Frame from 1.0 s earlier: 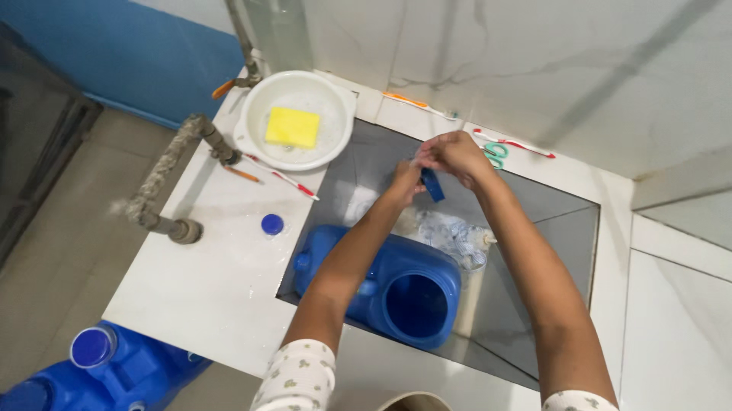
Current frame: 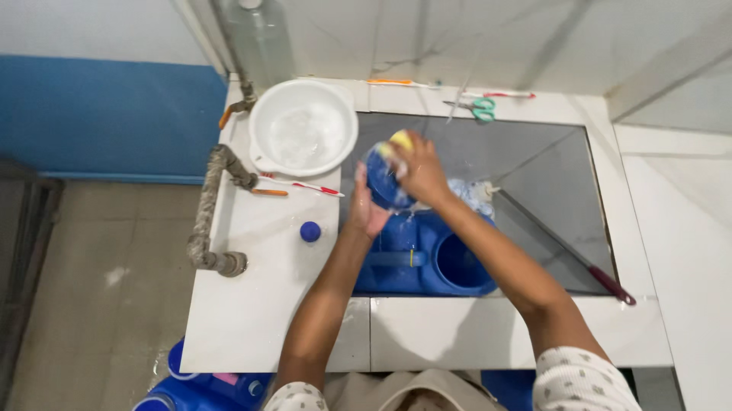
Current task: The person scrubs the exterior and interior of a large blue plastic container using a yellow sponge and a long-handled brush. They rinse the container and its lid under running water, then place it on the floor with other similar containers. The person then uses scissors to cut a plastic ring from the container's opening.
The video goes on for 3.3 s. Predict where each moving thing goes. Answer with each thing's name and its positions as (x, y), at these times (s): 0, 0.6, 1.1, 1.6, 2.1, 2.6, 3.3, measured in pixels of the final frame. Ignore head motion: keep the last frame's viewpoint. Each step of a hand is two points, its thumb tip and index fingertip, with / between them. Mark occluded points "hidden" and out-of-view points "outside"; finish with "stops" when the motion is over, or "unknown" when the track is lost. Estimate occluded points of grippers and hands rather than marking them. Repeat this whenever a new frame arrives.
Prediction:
large round blue lid: (387, 178) (411, 179) (406, 177) (410, 174) (338, 207) (291, 254) (291, 254)
yellow sponge: (399, 143) (416, 134) (418, 161) (418, 179) (388, 139) (303, 136) hidden
large blue plastic container: (421, 256) (421, 256) (421, 256) (421, 256) (421, 256) (421, 263) (459, 228)
left hand: (357, 168)/(386, 162) (376, 156)/(396, 156) (376, 153)/(401, 155) (381, 155)/(404, 149) (353, 223)/(331, 184) (398, 272)/(397, 252) (459, 222)/(437, 209)
right hand: (393, 162)/(391, 143) (402, 146)/(416, 127) (417, 154)/(425, 149) (414, 203)/(409, 193) (388, 133)/(385, 131) (309, 151)/(302, 122) (471, 190)/(465, 183)

